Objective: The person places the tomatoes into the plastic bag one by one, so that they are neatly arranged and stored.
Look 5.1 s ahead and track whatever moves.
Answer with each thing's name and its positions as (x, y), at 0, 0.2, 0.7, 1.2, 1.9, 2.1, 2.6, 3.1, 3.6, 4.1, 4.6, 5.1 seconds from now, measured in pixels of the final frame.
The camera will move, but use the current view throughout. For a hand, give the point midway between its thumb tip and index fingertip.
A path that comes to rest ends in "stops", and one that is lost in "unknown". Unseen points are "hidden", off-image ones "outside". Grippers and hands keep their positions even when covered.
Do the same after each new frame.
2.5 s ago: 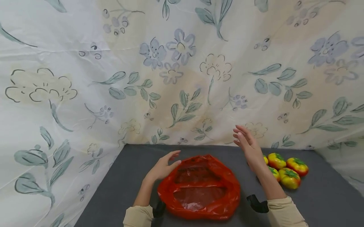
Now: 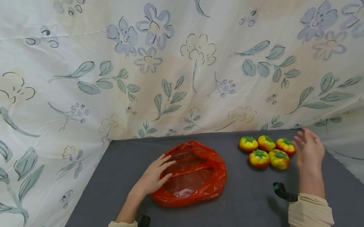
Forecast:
yellow-red tomato: (286, 147) (286, 147) (286, 147) (286, 147) (285, 146) (285, 147) (289, 141) (285, 128) (265, 121) (247, 122) (229, 125) (223, 127)
right hand: (308, 129) (311, 132) (310, 140) (303, 141) (293, 143) (292, 145) (298, 139) (293, 127) (274, 117) (257, 117) (240, 120) unknown

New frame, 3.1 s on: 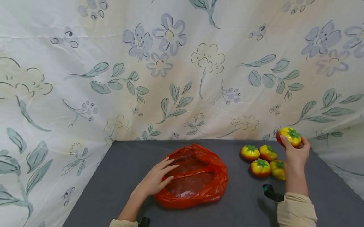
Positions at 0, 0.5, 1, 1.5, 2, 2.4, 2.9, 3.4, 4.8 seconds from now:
yellow-red tomato: (288, 137) (270, 129) (255, 129) (239, 131) (231, 132) (226, 134) (214, 138) (205, 144) (191, 155)
right hand: (295, 137) (277, 127) (262, 126) (245, 127) unknown

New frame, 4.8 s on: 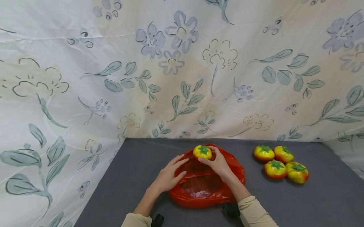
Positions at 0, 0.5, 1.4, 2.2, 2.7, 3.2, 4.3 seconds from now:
yellow-red tomato: (202, 153) (198, 159) (196, 167) (194, 167) stops
right hand: (205, 153) (200, 158) (199, 167) (201, 163) (199, 163) (199, 163) (227, 141)

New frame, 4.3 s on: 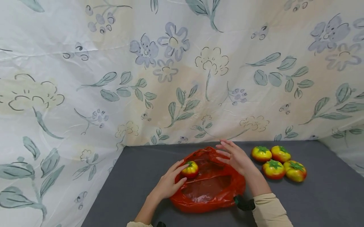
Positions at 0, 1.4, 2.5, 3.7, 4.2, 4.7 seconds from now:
right hand: (222, 142) (292, 136) (313, 148) (309, 158) (300, 161) (300, 162)

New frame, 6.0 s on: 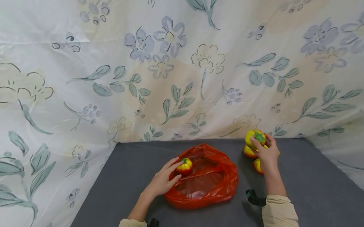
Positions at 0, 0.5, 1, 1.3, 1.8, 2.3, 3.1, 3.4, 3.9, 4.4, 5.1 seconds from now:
yellow-red tomato: (255, 139) (243, 139) (231, 141) (223, 144) (212, 150) (202, 161) (188, 179) (185, 183) stops
right hand: (262, 135) (249, 134) (236, 136) (227, 139) (214, 146) (203, 156) (188, 174) (184, 178) (182, 181) (182, 180) (189, 172)

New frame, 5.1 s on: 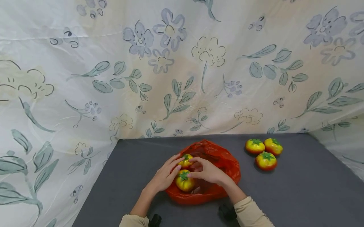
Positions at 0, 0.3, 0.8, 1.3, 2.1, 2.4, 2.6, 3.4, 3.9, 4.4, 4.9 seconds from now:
yellow-red tomato: (266, 161) (266, 161) (266, 161) (266, 161) (266, 161) (266, 161) (266, 161) (266, 161) (266, 161) (268, 162) (271, 153)
right hand: (190, 168) (201, 155) (227, 139) (246, 135) (270, 138) (278, 139) (281, 141) (277, 146) (271, 150) (268, 154) (270, 146)

